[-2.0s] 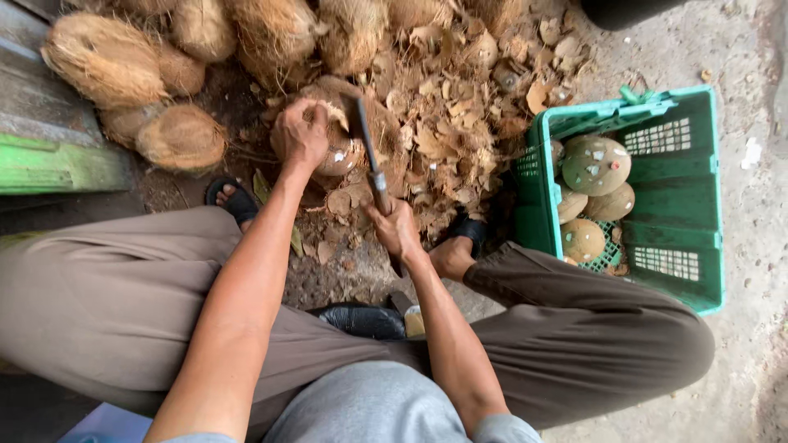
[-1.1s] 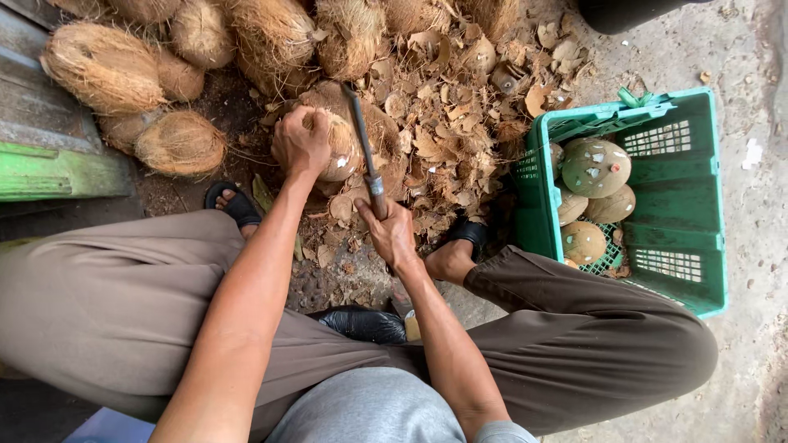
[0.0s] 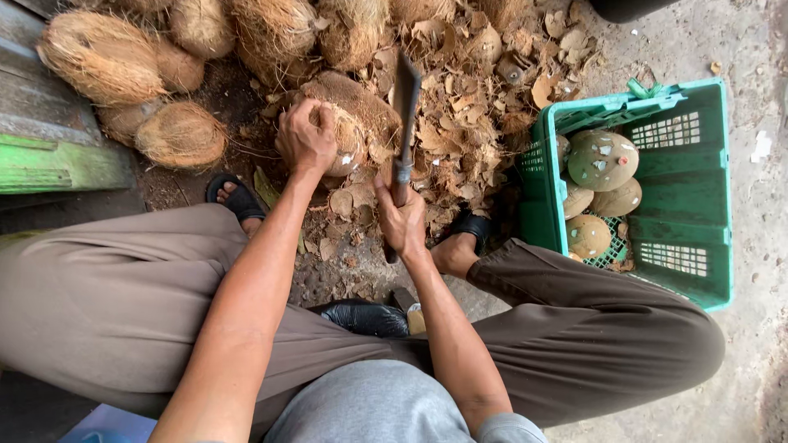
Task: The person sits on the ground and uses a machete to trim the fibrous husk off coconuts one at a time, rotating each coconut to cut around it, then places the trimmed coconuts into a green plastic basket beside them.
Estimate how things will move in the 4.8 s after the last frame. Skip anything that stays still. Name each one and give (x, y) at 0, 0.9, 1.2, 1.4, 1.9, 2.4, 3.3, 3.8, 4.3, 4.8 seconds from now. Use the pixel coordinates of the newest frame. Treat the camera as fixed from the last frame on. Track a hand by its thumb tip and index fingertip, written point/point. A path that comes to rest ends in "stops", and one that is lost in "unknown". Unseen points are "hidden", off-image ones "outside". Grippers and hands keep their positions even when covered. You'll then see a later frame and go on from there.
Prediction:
machete with wooden handle: (403, 158) (390, 181) (383, 178) (387, 167) (402, 148) (383, 160) (374, 160) (371, 167) (384, 168) (398, 148)
left hand: (326, 102)/(324, 108) (312, 105)/(313, 110) (319, 112)/(278, 109) (337, 123)/(311, 106) (317, 99)/(314, 115) (310, 101)/(306, 112) (308, 103)/(307, 112) (310, 105)/(305, 111) (319, 109)/(295, 100) (312, 100)/(301, 103)
right hand: (379, 187)/(387, 210) (375, 201)/(384, 205) (372, 199)/(382, 201) (372, 194)/(380, 198) (377, 187)/(382, 202) (362, 189)/(370, 205) (361, 190)/(366, 202) (362, 192)/(372, 211) (368, 191)/(380, 206) (370, 186)/(378, 206)

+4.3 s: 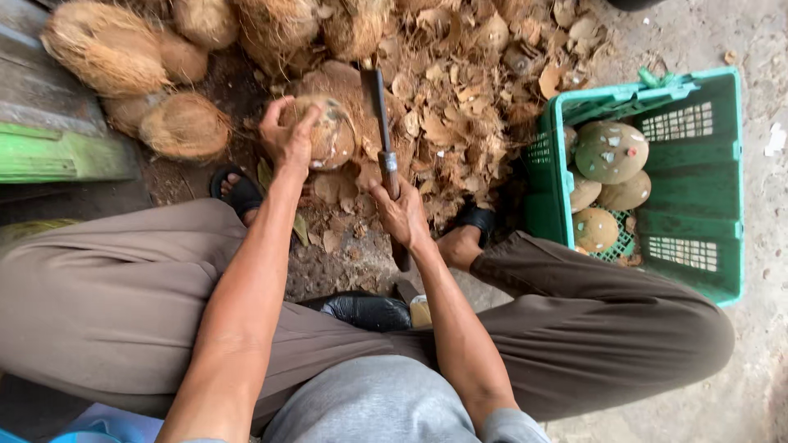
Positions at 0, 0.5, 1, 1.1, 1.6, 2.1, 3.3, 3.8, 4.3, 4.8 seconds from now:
machete with wooden handle: (388, 160) (403, 139) (370, 160) (380, 171) (375, 157) (381, 159) (386, 161) (375, 168) (382, 177) (378, 167)
left hand: (323, 99)/(299, 90) (316, 91)/(305, 94) (312, 93)/(303, 98) (309, 88)/(298, 93) (311, 93)/(299, 98) (299, 97)/(300, 108) (337, 120)/(295, 85) (320, 107)/(286, 97) (321, 110)/(290, 100) (321, 115)/(291, 107)

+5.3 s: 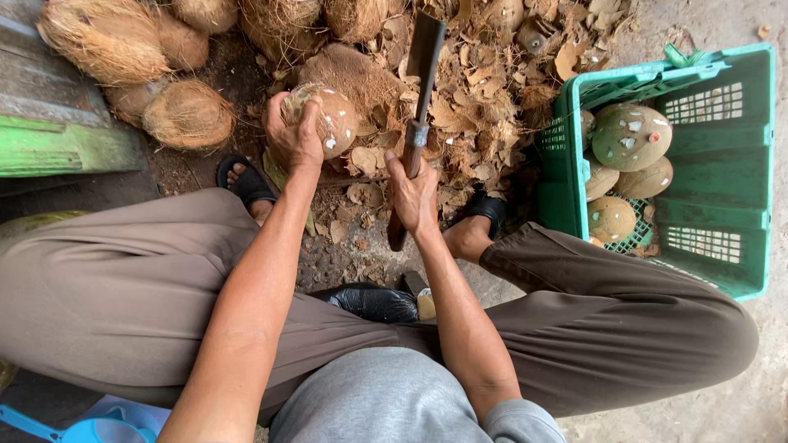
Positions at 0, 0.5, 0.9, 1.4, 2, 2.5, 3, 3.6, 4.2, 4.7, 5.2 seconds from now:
machete with wooden handle: (416, 133) (420, 155) (451, 126) (412, 144) (412, 122) (413, 124) (373, 148) (377, 154) (393, 142) (423, 127) (388, 143)
left hand: (312, 98)/(287, 90) (302, 92)/(269, 95) (320, 92)/(294, 80) (317, 71)/(310, 66) (314, 66)/(318, 77) (312, 74)/(316, 77) (313, 75)/(314, 78) (324, 72)/(296, 75) (308, 67)/(309, 77) (317, 75)/(309, 85) (313, 72)/(304, 83)
right hand: (385, 164)/(390, 183) (419, 177)/(422, 187) (427, 150)/(434, 162) (394, 166)/(404, 174) (387, 160)/(394, 174) (380, 155)/(387, 172) (365, 160)/(378, 181) (366, 173)/(377, 190) (377, 168)/(390, 189) (383, 159)/(386, 180) (368, 163)/(375, 182)

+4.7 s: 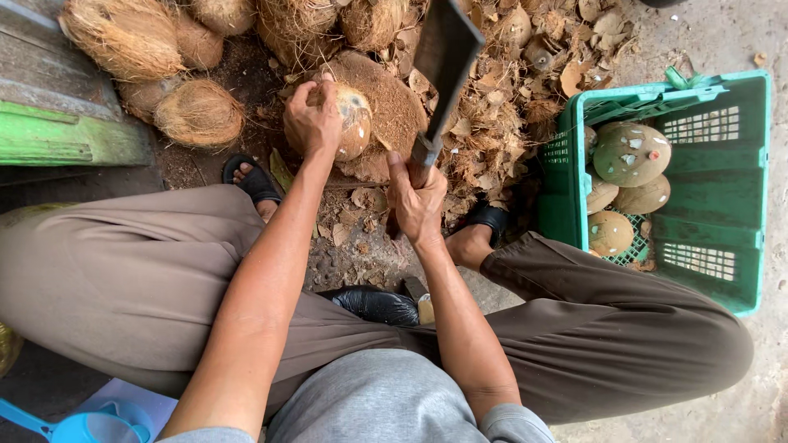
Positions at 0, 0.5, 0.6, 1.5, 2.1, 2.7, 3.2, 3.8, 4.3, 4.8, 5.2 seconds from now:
machete with wooden handle: (430, 135) (395, 150) (380, 152) (386, 167) (376, 158) (378, 160) (378, 167) (382, 160) (381, 166) (400, 141) (375, 167)
partly shelled coconut: (336, 123) (332, 123) (331, 122) (329, 127) (330, 127) (327, 128) (317, 126) (329, 126) (327, 128) stops
left hand: (327, 80)/(319, 89) (324, 77)/(315, 87) (324, 76)/(312, 87) (318, 78)/(316, 91) (317, 80)/(311, 91) (322, 84)/(304, 86) (304, 90)/(295, 86) (318, 89)/(306, 90) (314, 90)/(296, 91) (307, 91)/(298, 95) (339, 112)/(267, 103)
right hand: (389, 165)/(391, 185) (374, 168)/(380, 187) (367, 171)/(377, 191) (373, 177)/(378, 189) (369, 177)/(377, 193) (365, 180)/(377, 198) (361, 184)/(377, 200) (375, 178)/(378, 191) (370, 179)/(377, 199) (373, 164)/(380, 183) (363, 182)/(372, 195)

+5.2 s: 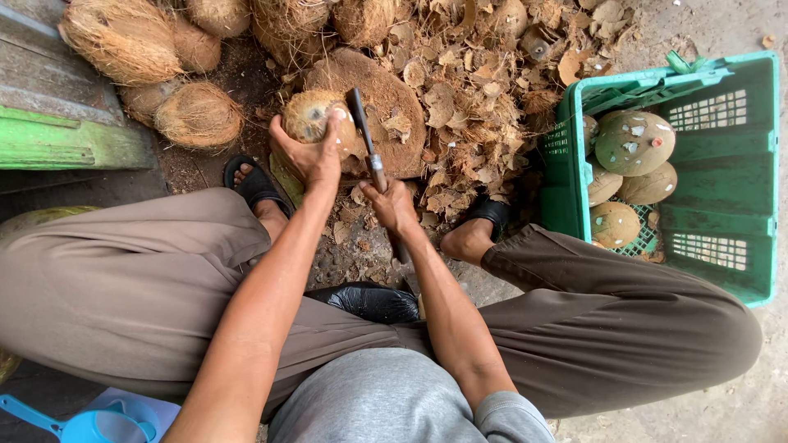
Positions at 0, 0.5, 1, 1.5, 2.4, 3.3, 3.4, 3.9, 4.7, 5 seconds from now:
machete with wooden handle: (374, 164) (445, 124) (406, 129) (379, 150) (377, 157) (373, 173) (373, 168) (375, 167) (399, 148) (387, 169)
left hand: (336, 110)/(264, 103) (319, 79)/(313, 93) (318, 73)/(317, 99) (315, 74)/(315, 98) (312, 79)/(315, 99) (311, 79)/(310, 100) (319, 78)/(310, 98) (332, 82)/(307, 90) (323, 86)/(317, 103) (329, 88)/(316, 101)
right hand: (363, 180)/(372, 192) (421, 146)/(425, 163) (375, 163)/(382, 182) (366, 167)/(375, 183) (364, 168)/(374, 187) (356, 183)/(362, 199) (357, 181)/(365, 200) (362, 184)/(365, 198) (379, 173)/(382, 188) (372, 179)/(385, 197)

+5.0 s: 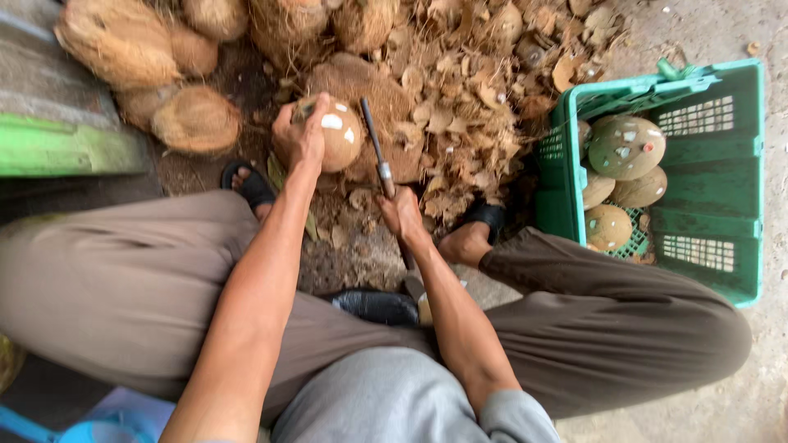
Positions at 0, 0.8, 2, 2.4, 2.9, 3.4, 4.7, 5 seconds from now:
machete with wooden handle: (384, 172) (391, 170) (390, 161) (412, 148) (390, 168) (390, 158) (398, 144) (381, 154)
left hand: (328, 92)/(314, 105) (329, 106)/(309, 102) (302, 98)/(303, 122) (304, 93)/(303, 119) (330, 105)/(292, 117) (327, 106)/(298, 116) (314, 76)/(315, 80) (322, 77)/(315, 79)
right hand: (369, 183)/(383, 200) (385, 194)/(391, 204) (374, 184)/(381, 200) (393, 170)/(401, 190) (383, 188)/(390, 201) (374, 170)/(382, 192) (384, 166)/(391, 177) (368, 166)/(381, 187)

